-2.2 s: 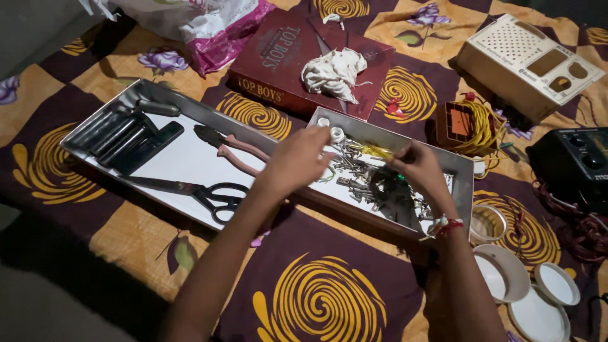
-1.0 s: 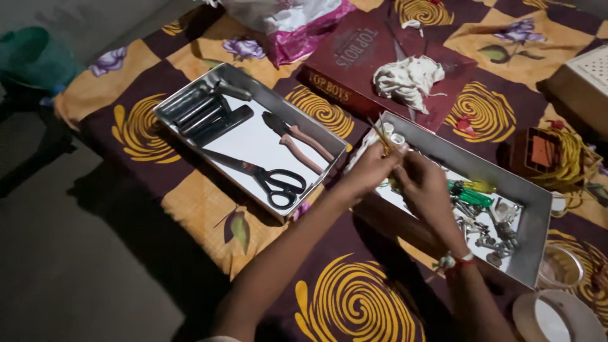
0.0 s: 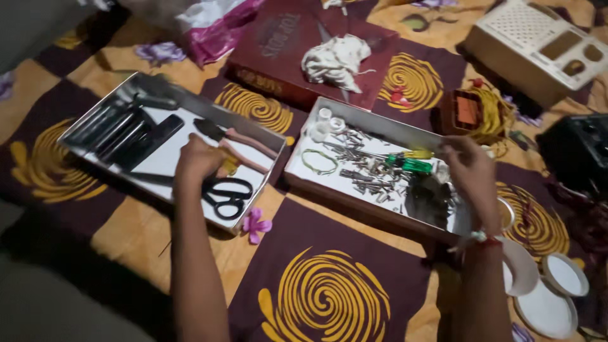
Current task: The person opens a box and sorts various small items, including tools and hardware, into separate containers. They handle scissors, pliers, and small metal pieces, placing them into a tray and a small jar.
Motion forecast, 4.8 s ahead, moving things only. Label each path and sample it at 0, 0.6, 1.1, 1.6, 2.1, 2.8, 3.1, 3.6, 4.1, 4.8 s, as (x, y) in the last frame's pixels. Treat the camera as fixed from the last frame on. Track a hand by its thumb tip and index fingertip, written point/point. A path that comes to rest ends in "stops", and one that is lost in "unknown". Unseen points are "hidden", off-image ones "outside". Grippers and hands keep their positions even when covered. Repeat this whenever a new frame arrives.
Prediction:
small yellow screwdriver: (416, 154) (416, 161) (376, 148) (204, 170) (215, 167) stops
green-handled screwdrivers: (410, 164) (410, 164) (410, 164) (410, 164) (410, 164) (398, 170) (399, 170) (329, 157) (234, 149) (255, 151)
left hand: (224, 155)/(204, 146) (216, 146)/(213, 146) (327, 158)/(327, 130) (199, 140)/(145, 115) (210, 158)/(179, 149) (191, 147)/(174, 144) (148, 140)/(148, 136) (295, 137)/(300, 138) (213, 124)/(213, 130) (227, 127)/(228, 127)
right hand: (443, 151)/(441, 143) (435, 178)/(433, 156) (378, 159)/(385, 146) (364, 165)/(372, 143) (424, 159)/(431, 146) (412, 178)/(409, 164) (402, 176)/(410, 166) (342, 180)/(337, 154) (329, 189)/(327, 157) (330, 188)/(325, 170)

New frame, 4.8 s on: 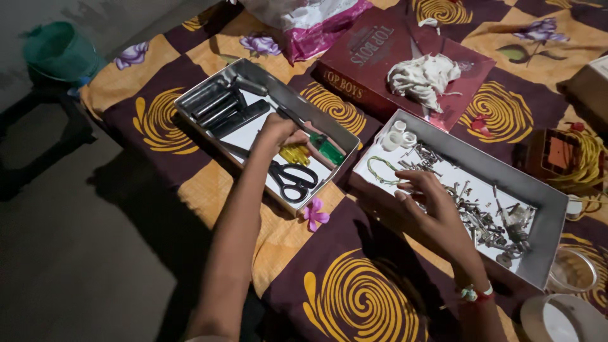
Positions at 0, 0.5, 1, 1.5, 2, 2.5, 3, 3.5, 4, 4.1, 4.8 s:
green wire loop: (384, 170) (384, 170) (384, 170) (384, 170) (384, 170) (389, 179) (332, 157) (277, 136) (283, 138) stops
white tape roll: (391, 141) (391, 141) (391, 141) (391, 141) (391, 141) (391, 144) (341, 139) (293, 134) (247, 129) stops
left hand: (304, 120)/(304, 121) (301, 145)/(296, 122) (328, 131)/(318, 119) (343, 176)/(363, 150) (385, 157)/(394, 146) (396, 167)/(401, 166) (330, 112)/(335, 100) (261, 123)/(259, 124) (322, 116)/(324, 102) (371, 135)/(379, 124) (413, 144)/(414, 144)
right hand: (398, 195)/(396, 177) (489, 186)/(491, 175) (476, 213)/(483, 196) (458, 200)/(465, 196) (464, 206)/(473, 202) (464, 207)/(471, 205) (456, 205)/(465, 204) (457, 210)/(465, 206) stops

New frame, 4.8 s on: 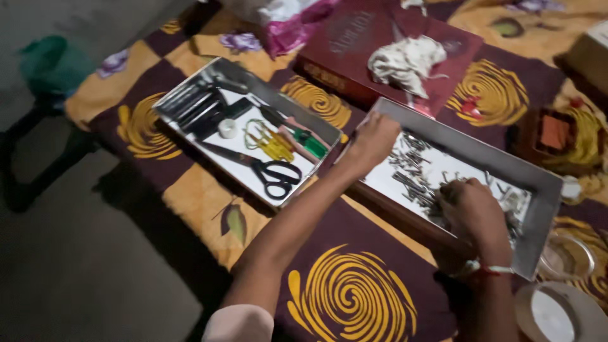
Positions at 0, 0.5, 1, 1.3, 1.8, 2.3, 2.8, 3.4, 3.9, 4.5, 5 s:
pair of small white spools: (385, 119) (320, 116) (258, 113) (255, 116) (262, 123) stops
left hand: (389, 133)/(390, 133) (251, 107)/(247, 103) (259, 117)/(250, 106) (249, 138)/(242, 131) (245, 131)/(249, 112) (416, 197)/(415, 181) (414, 202)/(404, 200) (398, 214)/(411, 211) (384, 225)/(398, 222) (393, 188)/(398, 168) (401, 183)/(408, 175)
right hand: (437, 196)/(445, 194) (439, 201)/(445, 198) (437, 199)/(448, 195) (437, 198)/(445, 194) (444, 198)/(451, 194) (526, 172)/(532, 183) (588, 169)/(605, 155) (523, 185)/(528, 159) (500, 210)/(499, 204) (462, 192)/(463, 178) (451, 197)/(462, 186)

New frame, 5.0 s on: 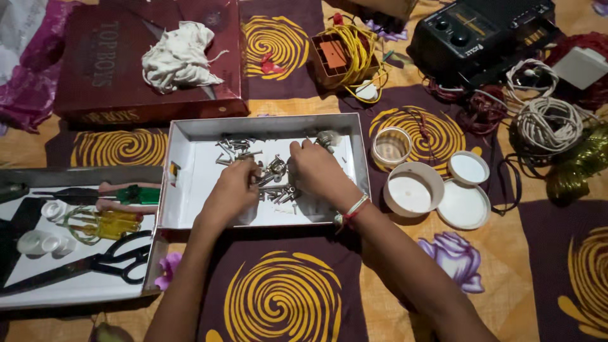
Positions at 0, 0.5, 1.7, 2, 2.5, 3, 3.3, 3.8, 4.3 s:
white cardboard box of screws: (264, 172) (264, 172) (264, 172) (264, 172) (264, 172) (264, 172) (264, 172) (267, 177) (289, 228)
small clear plastic jar: (390, 147) (390, 147) (390, 147) (390, 147) (388, 152) (350, 143) (246, 172) (159, 188) (184, 169)
dark metal nail: hidden (254, 183) hidden hidden hidden hidden hidden (149, 187) (172, 164)
left hand: (252, 185)/(254, 174) (246, 181)/(250, 173) (386, 131)/(384, 107) (300, 119)/(294, 109) (295, 142)/(290, 135) (328, 195)/(318, 125) (259, 202)/(240, 147) (182, 201)/(130, 168) (207, 185)/(158, 152)
right hand: (297, 171)/(299, 157) (315, 157)/(309, 149) (414, 138)/(415, 130) (392, 137)/(392, 130) (388, 148)/(399, 123) (364, 136)/(367, 125) (285, 165)/(290, 163) (292, 232)/(297, 210) (289, 314)/(268, 280)

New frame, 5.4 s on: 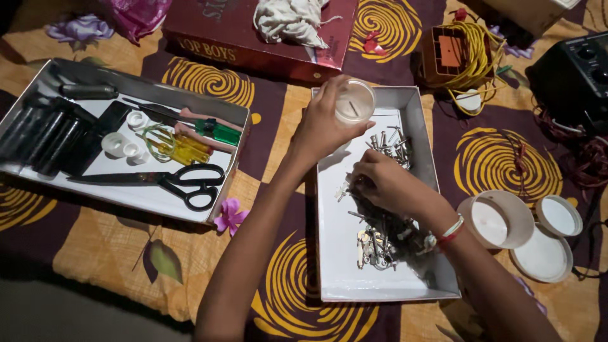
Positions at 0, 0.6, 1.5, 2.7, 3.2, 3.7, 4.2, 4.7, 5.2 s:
small clear plastic jar: (352, 103) (354, 121) (344, 135) (352, 144) (351, 142) (356, 153) (353, 148) stops
dark metal nail: (353, 108) (360, 121) (331, 128) (338, 136) (338, 135) (346, 142) (346, 139) (343, 132) (342, 133)
left hand: (372, 126)/(345, 76) (369, 147)/(346, 95) (362, 160)/(334, 110) (367, 170)/(345, 114) (366, 170)/(345, 115) (360, 181)/(356, 126) (366, 177)/(353, 122) (367, 169)/(348, 114) (364, 176)/(350, 118)
right hand: (360, 189)/(353, 181) (352, 198)/(355, 185) (344, 207)/(341, 195) (370, 212)/(357, 200) (368, 213)/(366, 207) (378, 158)/(380, 150) (400, 146)/(402, 137) (364, 199)/(353, 184) (355, 206)/(359, 193)

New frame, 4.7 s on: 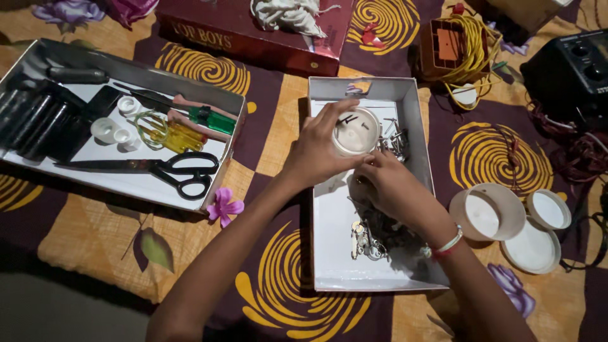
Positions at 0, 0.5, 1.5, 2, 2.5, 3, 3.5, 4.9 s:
small clear plastic jar: (356, 131) (354, 133) (361, 149) (348, 123) (334, 113) (334, 110) (345, 123) (346, 124)
dark metal nail: (348, 119) (346, 120) (353, 142) hidden hidden hidden hidden hidden
left hand: (370, 157)/(353, 100) (367, 164)/(355, 105) (361, 180)/(368, 124) (365, 153)/(345, 97) (356, 138)/(329, 85) (355, 132)/(325, 84) (356, 155)/(346, 97) (364, 151)/(344, 95)
right hand: (365, 188)/(355, 173) (356, 194)/(361, 181) (382, 165)/(381, 156) (383, 166)/(383, 152) (369, 175)/(365, 161) (359, 158)/(359, 150) (390, 135)/(393, 129) (352, 225)/(356, 179)

